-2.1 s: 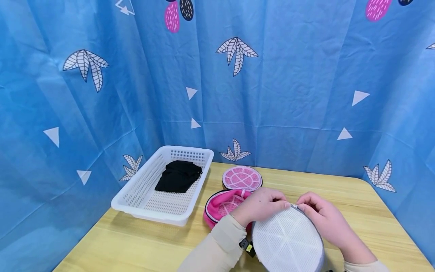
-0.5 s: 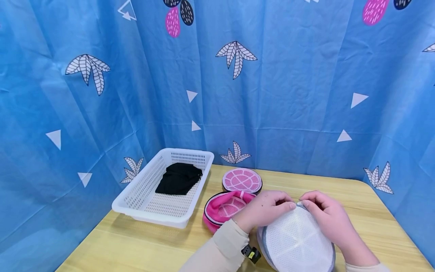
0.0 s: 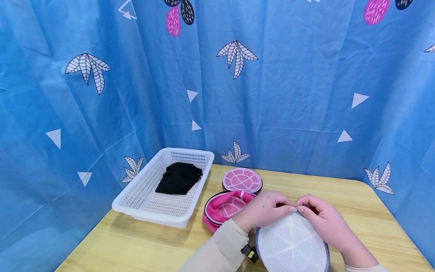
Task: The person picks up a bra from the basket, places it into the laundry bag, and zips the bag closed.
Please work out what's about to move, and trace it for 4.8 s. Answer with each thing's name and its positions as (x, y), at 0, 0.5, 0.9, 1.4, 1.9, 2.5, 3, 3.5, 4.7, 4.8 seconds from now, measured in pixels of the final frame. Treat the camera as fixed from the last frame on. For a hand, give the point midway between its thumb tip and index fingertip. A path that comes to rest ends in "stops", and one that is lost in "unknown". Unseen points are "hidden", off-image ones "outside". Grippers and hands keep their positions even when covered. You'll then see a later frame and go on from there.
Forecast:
white mesh laundry bag: (292, 243) (284, 237) (288, 234) (301, 235) (292, 238) (289, 240) (284, 228) (296, 232) (291, 243) (291, 243)
left hand: (291, 212) (283, 202) (283, 198) (290, 205) (295, 205) (293, 207) (280, 194) (285, 201) (289, 213) (289, 212)
right hand: (295, 207) (300, 205) (305, 198) (310, 194) (301, 200) (297, 204) (305, 199) (309, 194) (293, 205) (294, 205)

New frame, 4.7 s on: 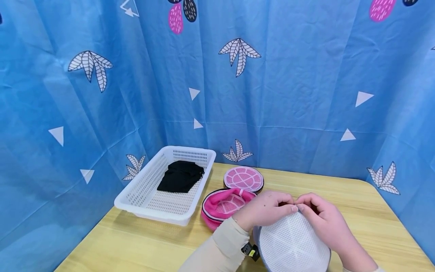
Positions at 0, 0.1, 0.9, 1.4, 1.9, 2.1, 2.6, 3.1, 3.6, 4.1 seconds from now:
white mesh laundry bag: (293, 243) (293, 242) (289, 235) (301, 233) (297, 237) (297, 238) (294, 242) (292, 243) stops
left hand: (292, 212) (292, 211) (287, 198) (294, 204) (290, 209) (292, 208) (298, 208) (296, 214) stops
right hand: (295, 205) (296, 204) (305, 197) (312, 193) (305, 198) (304, 199) (298, 203) (295, 207) stops

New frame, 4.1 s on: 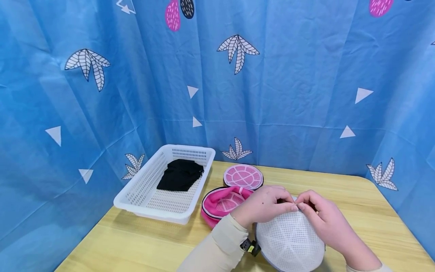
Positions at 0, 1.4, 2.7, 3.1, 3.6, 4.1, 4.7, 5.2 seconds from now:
white mesh laundry bag: (290, 240) (287, 230) (299, 240) (297, 242) (296, 243) (296, 245) (291, 242) (286, 236)
left hand: (294, 209) (284, 198) (290, 214) (294, 209) (291, 214) (292, 215) (288, 212) (281, 202)
right hand: (297, 205) (305, 198) (303, 202) (298, 207) (295, 208) (296, 210) (297, 208) (303, 203)

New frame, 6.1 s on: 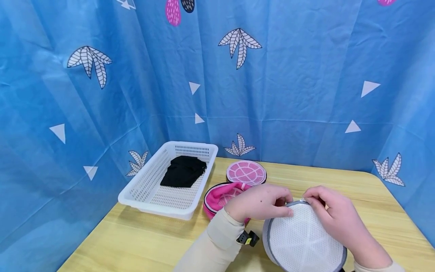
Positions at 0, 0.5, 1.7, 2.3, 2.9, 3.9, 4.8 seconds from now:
white mesh laundry bag: (302, 238) (300, 242) (292, 237) (291, 235) (309, 206) (300, 203) (317, 204)
left hand: (290, 211) (295, 212) (286, 204) (285, 201) (278, 198) (278, 186) (289, 189)
right hand: (305, 199) (297, 205) (301, 201) (304, 198) (340, 179) (322, 188) (340, 185)

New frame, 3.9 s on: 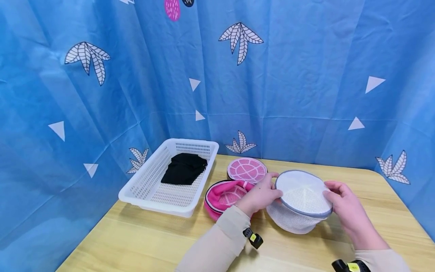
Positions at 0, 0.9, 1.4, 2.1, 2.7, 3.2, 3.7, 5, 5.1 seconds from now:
white mesh laundry bag: (301, 202) (319, 203) (323, 201) stops
pink mesh laundry bag: (227, 197) (227, 197) (227, 197) (235, 196) (232, 199) (237, 198) (238, 196) (236, 199) (236, 200)
black bra: (184, 168) (184, 168) (184, 168) (184, 168) (184, 168) (189, 169) (195, 167) (229, 151) (232, 157)
left hand: (280, 184) (291, 187) (294, 196) (245, 165) (191, 145) (184, 156) (187, 167) (221, 148) (226, 154)
right hand: (324, 187) (342, 183) (354, 181) (285, 183) (249, 197) (255, 182) stops

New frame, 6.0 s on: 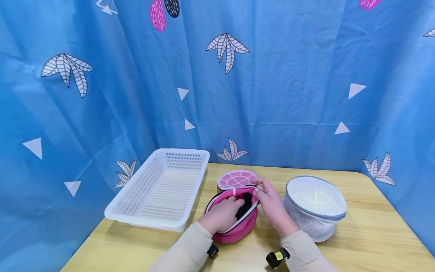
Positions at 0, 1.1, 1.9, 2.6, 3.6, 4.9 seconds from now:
pink mesh laundry bag: (236, 217) (240, 213) (244, 210) (245, 215) (244, 215) (245, 224)
left hand: (238, 210) (226, 192) (219, 175) (222, 181) (218, 190) (227, 181)
right hand: (251, 187) (261, 184) (267, 180) (263, 181) stops

